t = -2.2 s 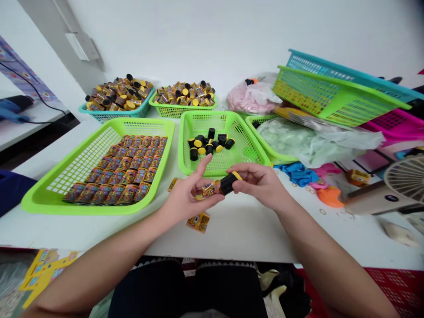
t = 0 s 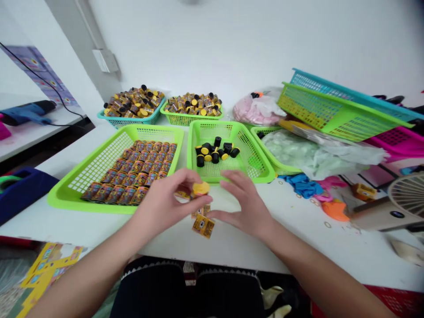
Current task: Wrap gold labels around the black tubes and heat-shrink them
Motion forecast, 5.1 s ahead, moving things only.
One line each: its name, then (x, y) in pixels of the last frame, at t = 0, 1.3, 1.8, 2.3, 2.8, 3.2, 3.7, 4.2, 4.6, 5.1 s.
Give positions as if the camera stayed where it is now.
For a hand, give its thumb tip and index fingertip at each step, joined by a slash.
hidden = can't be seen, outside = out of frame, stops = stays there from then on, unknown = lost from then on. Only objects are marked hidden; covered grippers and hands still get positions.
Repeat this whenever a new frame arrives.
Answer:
black tube with yellow cap: hidden hidden (236, 168) (253, 173) (247, 180) (253, 181) (249, 185) (232, 192) (229, 212) (224, 200)
gold label sleeve: (203, 226) (203, 226) (198, 251) (230, 187) (230, 194) (228, 194) (227, 188) (220, 195) (226, 219) (223, 207)
left hand: (208, 198)/(200, 183) (158, 146)/(166, 138) (195, 283)/(206, 262) (239, 194)/(232, 184) (231, 196)/(229, 181) (228, 187)/(235, 191) (221, 182)/(234, 186) (229, 205)/(231, 179) (232, 217)/(219, 164) (232, 204)/(207, 161)
right hand: (215, 203)/(217, 181) (225, 168)/(225, 174) (234, 164)/(232, 159) (261, 170)/(267, 175) (254, 183)/(253, 174) (260, 179)/(255, 173) (256, 181)/(250, 177) (234, 201)/(233, 179) (241, 220)/(231, 207) (221, 211)/(224, 194)

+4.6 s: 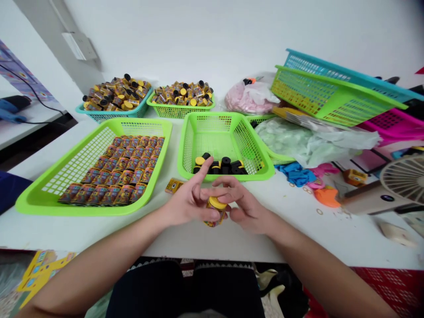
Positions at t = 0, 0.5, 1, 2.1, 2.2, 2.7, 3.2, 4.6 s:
black tube with yellow cap: (215, 208) (212, 195) (200, 201) hidden hidden (161, 136) stops
black tube with yellow cap: hidden hidden hidden (239, 161) (250, 145) (259, 153) (262, 154) (216, 190)
gold label sleeve: (213, 215) (212, 202) (193, 206) hidden hidden (160, 138) stops
gold label sleeve: (192, 205) (192, 205) (192, 205) (192, 205) (192, 205) (193, 207) (196, 210) (208, 194)
left hand: (219, 213)/(208, 157) (220, 199)/(195, 154) (207, 205)/(209, 192) (166, 126)/(163, 123) (172, 139)/(177, 135) (192, 235)/(217, 230) (197, 207)/(202, 212) (222, 203)/(200, 148)
right hand: (229, 215)/(219, 202) (210, 206)/(211, 189) (205, 209)/(200, 200) (236, 165)/(228, 159) (242, 149)/(243, 140) (252, 156)/(259, 150) (251, 159)/(264, 153) (224, 194)/(215, 179)

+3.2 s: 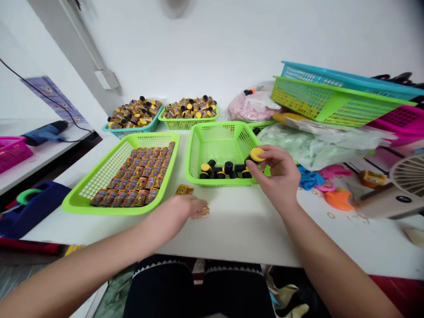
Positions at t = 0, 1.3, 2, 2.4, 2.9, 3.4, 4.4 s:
black tube with yellow cap: (255, 158) (217, 190) (213, 194) (210, 193) (204, 190) (151, 129) (163, 147)
gold label sleeve: (202, 211) (210, 195) (214, 199) (211, 199) (202, 195) (150, 131) (163, 148)
left hand: (202, 208)/(208, 213) (224, 203)/(204, 155) (226, 208)/(198, 157) (233, 206)/(219, 158) (220, 201)/(217, 166) (160, 135)/(157, 132) (196, 221)/(205, 209)
right hand: (249, 164)/(260, 157) (225, 195)/(217, 182) (221, 218)/(210, 189) (213, 209)/(210, 189) (212, 206)/(210, 186) (242, 182)/(241, 178) (244, 156)/(250, 149)

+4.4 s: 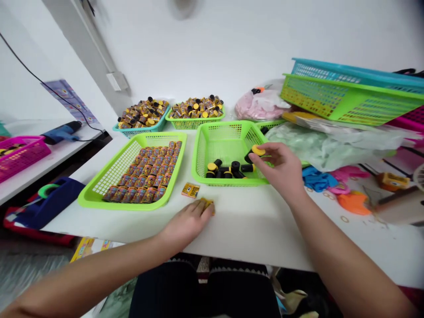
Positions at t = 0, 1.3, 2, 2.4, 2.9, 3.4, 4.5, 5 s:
black tube with yellow cap: (254, 154) (237, 174) (225, 184) (217, 178) (215, 192) (213, 197) hidden hidden
gold label sleeve: (207, 204) (230, 188) (218, 189) (215, 183) (216, 198) (212, 203) hidden hidden
left hand: (203, 219)/(212, 208) (223, 190)/(217, 162) (226, 196)/(211, 161) (226, 188)/(192, 152) (232, 204)/(224, 175) (231, 211)/(221, 169) (171, 144)/(167, 144) (202, 220)/(213, 211)
right hand: (252, 155)/(259, 148) (241, 170)/(243, 171) (224, 188)/(227, 177) (222, 198)/(220, 173) (217, 205)/(211, 186) (218, 209)/(206, 198) (243, 162)/(245, 157) (253, 170)/(254, 157)

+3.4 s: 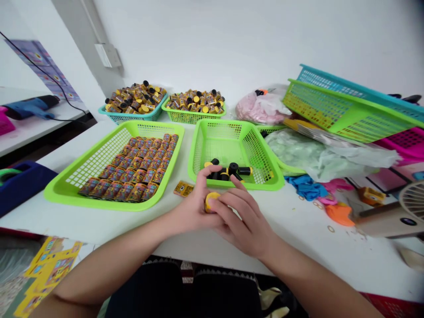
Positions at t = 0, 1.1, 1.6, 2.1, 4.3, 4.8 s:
black tube with yellow cap: hidden (245, 164) (253, 170) (242, 186) (232, 199) (221, 191)
gold label sleeve: hidden (196, 212) (199, 208) hidden (220, 201) (214, 195)
left hand: (230, 220)/(223, 172) (165, 136)/(161, 136) (194, 224)/(206, 215) unknown
right hand: (216, 216)/(205, 204) (244, 165)/(245, 160) (256, 176)/(259, 162) (248, 188)/(247, 177) unknown

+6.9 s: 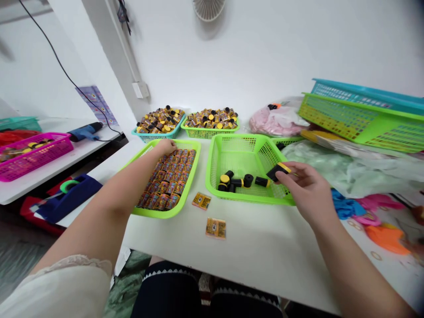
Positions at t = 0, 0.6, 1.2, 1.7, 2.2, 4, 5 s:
black tube with yellow cap: (278, 172) (287, 171) (267, 185) (264, 186) (257, 197) (235, 205) (232, 215)
gold label sleeve: (216, 228) (216, 228) (217, 228) (247, 209) (236, 212) (230, 208) (231, 220)
left hand: (179, 148)/(174, 150) (189, 151)/(188, 152) (207, 245)/(228, 236) (254, 217)/(237, 219) (235, 204)/(227, 218) (242, 217)/(230, 172) (249, 235)/(238, 185)
right hand: (275, 172)/(282, 165) (283, 173)/(288, 159) (263, 191)/(265, 175) (264, 192)/(268, 179) (262, 197)/(258, 187) (243, 209)/(242, 210) (230, 228)/(227, 210)

